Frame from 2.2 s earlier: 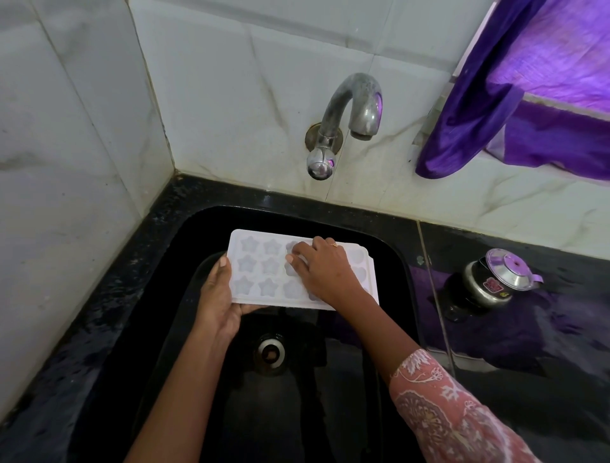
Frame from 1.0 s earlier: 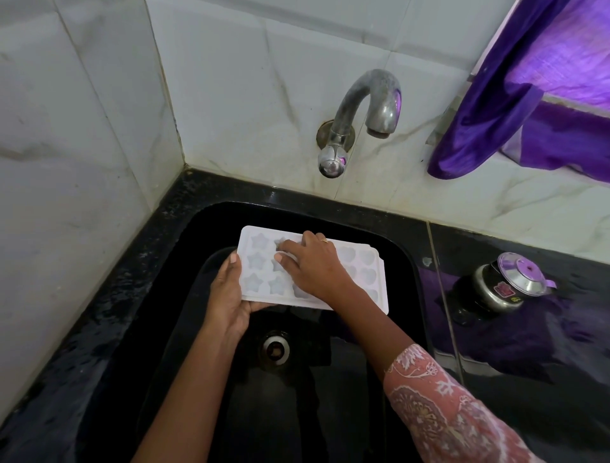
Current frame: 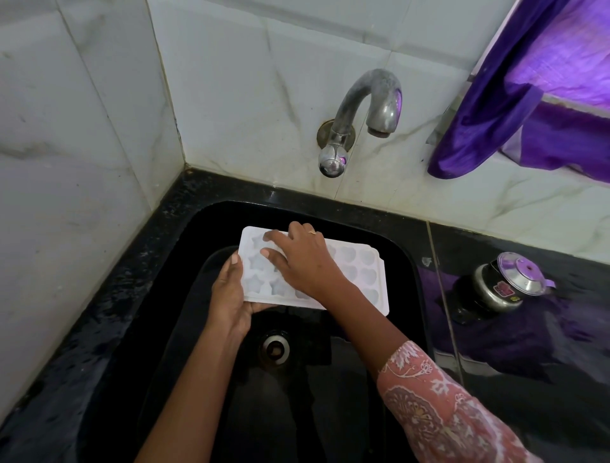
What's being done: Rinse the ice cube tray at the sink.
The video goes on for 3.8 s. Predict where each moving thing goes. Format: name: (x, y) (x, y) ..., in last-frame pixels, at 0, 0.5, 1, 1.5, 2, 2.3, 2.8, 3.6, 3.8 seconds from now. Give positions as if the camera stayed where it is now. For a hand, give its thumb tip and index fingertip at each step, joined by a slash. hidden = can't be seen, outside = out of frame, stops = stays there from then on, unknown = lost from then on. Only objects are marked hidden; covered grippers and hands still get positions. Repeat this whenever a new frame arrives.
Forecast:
white ice cube tray: (312, 270) (312, 270) (309, 271) (298, 265) (297, 265) (295, 266) (295, 265) stops
left hand: (238, 252)/(252, 248) (237, 252)/(251, 248) (233, 252)/(248, 248) (223, 247)/(237, 242) (220, 247)/(236, 242) (218, 249)/(234, 246) (220, 249)/(235, 245) (223, 245)/(237, 242) (224, 245)/(239, 242)
right hand: (266, 245)/(266, 232) (257, 249)/(260, 239) (251, 248)/(255, 237) (304, 249)/(304, 234) (349, 270)/(350, 262) (346, 267)/(347, 260) (348, 266)/(348, 258) (333, 270)/(332, 255) (329, 271)/(330, 258)

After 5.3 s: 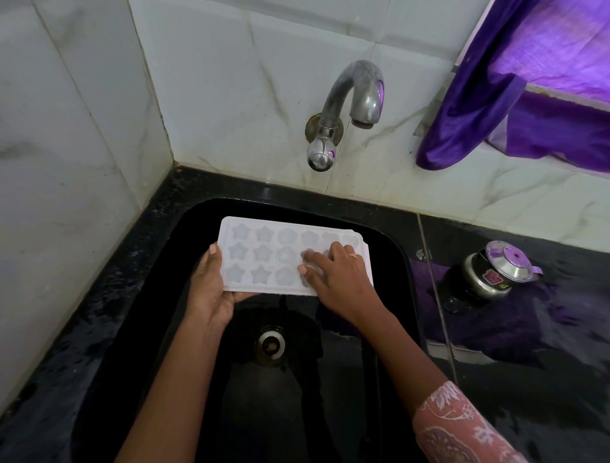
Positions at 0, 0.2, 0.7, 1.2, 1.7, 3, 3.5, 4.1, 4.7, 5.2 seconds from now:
right hand: (302, 263)/(302, 250) (304, 265)/(305, 257) (302, 263)/(305, 254) (289, 264)/(291, 246) (286, 264)/(290, 256) (266, 265)/(267, 250) (260, 256)/(265, 247) (245, 258)/(237, 248) (254, 252)/(238, 238) (366, 278)/(351, 271)

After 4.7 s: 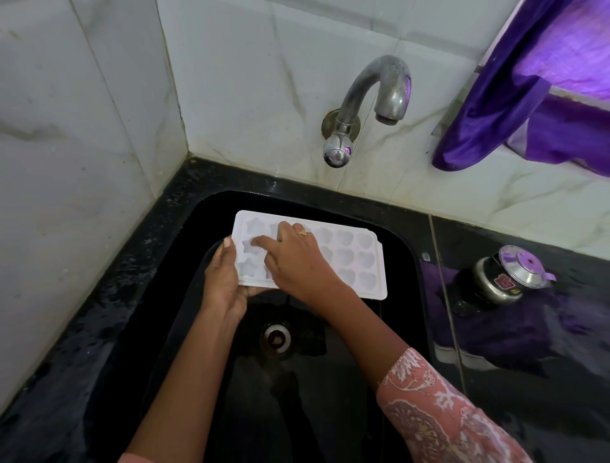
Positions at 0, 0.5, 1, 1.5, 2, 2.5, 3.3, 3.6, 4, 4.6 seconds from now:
right hand: (267, 245)/(252, 231) (379, 276)/(362, 269) (376, 282)/(361, 277) (371, 291)/(358, 279) (353, 286)/(338, 269) (348, 287)/(337, 275) (349, 284)/(336, 264) (332, 280)/(315, 268) (331, 284)/(321, 276) (331, 285)/(321, 274)

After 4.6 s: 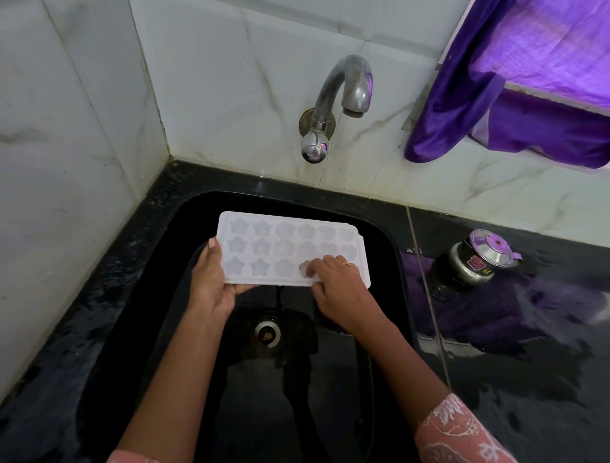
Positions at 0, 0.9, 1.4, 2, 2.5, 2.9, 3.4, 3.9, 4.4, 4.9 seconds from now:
right hand: (315, 273)/(304, 264) (295, 272)/(285, 264) (296, 271)/(285, 264) (275, 268)/(255, 255) (275, 267)/(257, 252) (276, 268)/(260, 253) (251, 269)/(230, 255) (249, 273)/(233, 255) (255, 276)/(236, 263) (360, 256)/(372, 236)

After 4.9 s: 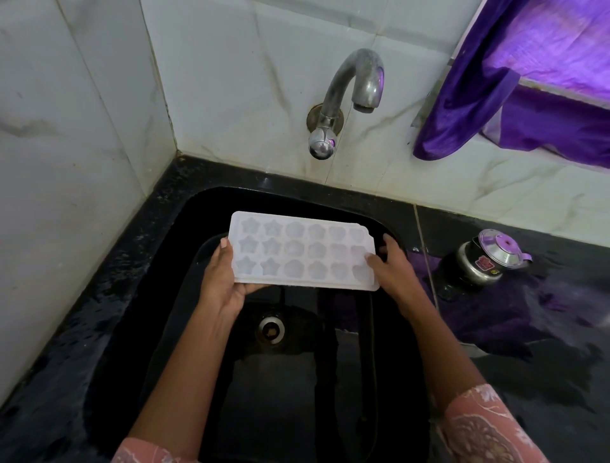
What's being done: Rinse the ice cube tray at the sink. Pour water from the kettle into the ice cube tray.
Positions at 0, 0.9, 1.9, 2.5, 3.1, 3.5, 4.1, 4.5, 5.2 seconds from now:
white ice cube tray: (303, 251) (305, 257) (319, 270) (405, 312) (475, 342) (483, 342) (490, 346) stops
left hand: (227, 236)/(244, 233) (235, 252)/(239, 241) (252, 276)/(251, 266) (340, 300)/(333, 279) (416, 322)/(411, 311) (424, 323)/(420, 313) (435, 307)/(417, 287) (494, 276)/(461, 250) (514, 267)/(491, 243)
right hand: (367, 254)/(379, 234) (364, 272)/(369, 261) (384, 285)/(390, 275) (471, 321)/(470, 304) (546, 350)/(536, 333) (552, 349)/(541, 334) (554, 335)/(547, 323) (529, 287)/(535, 268) (521, 260)/(530, 262)

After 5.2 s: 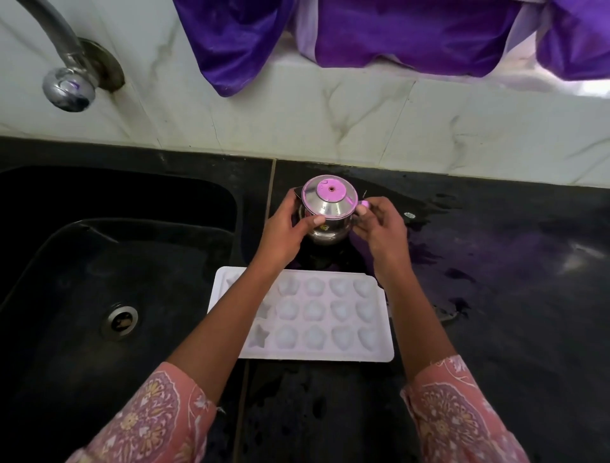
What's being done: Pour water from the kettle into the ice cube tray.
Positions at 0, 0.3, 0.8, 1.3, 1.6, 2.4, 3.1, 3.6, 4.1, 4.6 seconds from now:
small steel kettle with pink lid: (329, 209) (350, 214) (414, 270) (435, 301) (432, 308) (428, 301) (402, 299) (400, 298) (378, 293) (374, 296)
left hand: (328, 216)/(316, 191) (344, 219)/(336, 190) (346, 285)/(324, 229) (261, 369)/(215, 259) (261, 374)/(220, 262) (268, 361)/(218, 265) (264, 352)/(216, 266) stops
right hand: (356, 207)/(357, 208) (386, 202)/(383, 208) (481, 253)/(470, 263) (489, 280)/(491, 292) (486, 281)/(488, 293) (481, 278)/(484, 289) (446, 265)/(451, 276) (444, 266)/(448, 274) (422, 260)/(422, 265) (412, 261)/(416, 268)

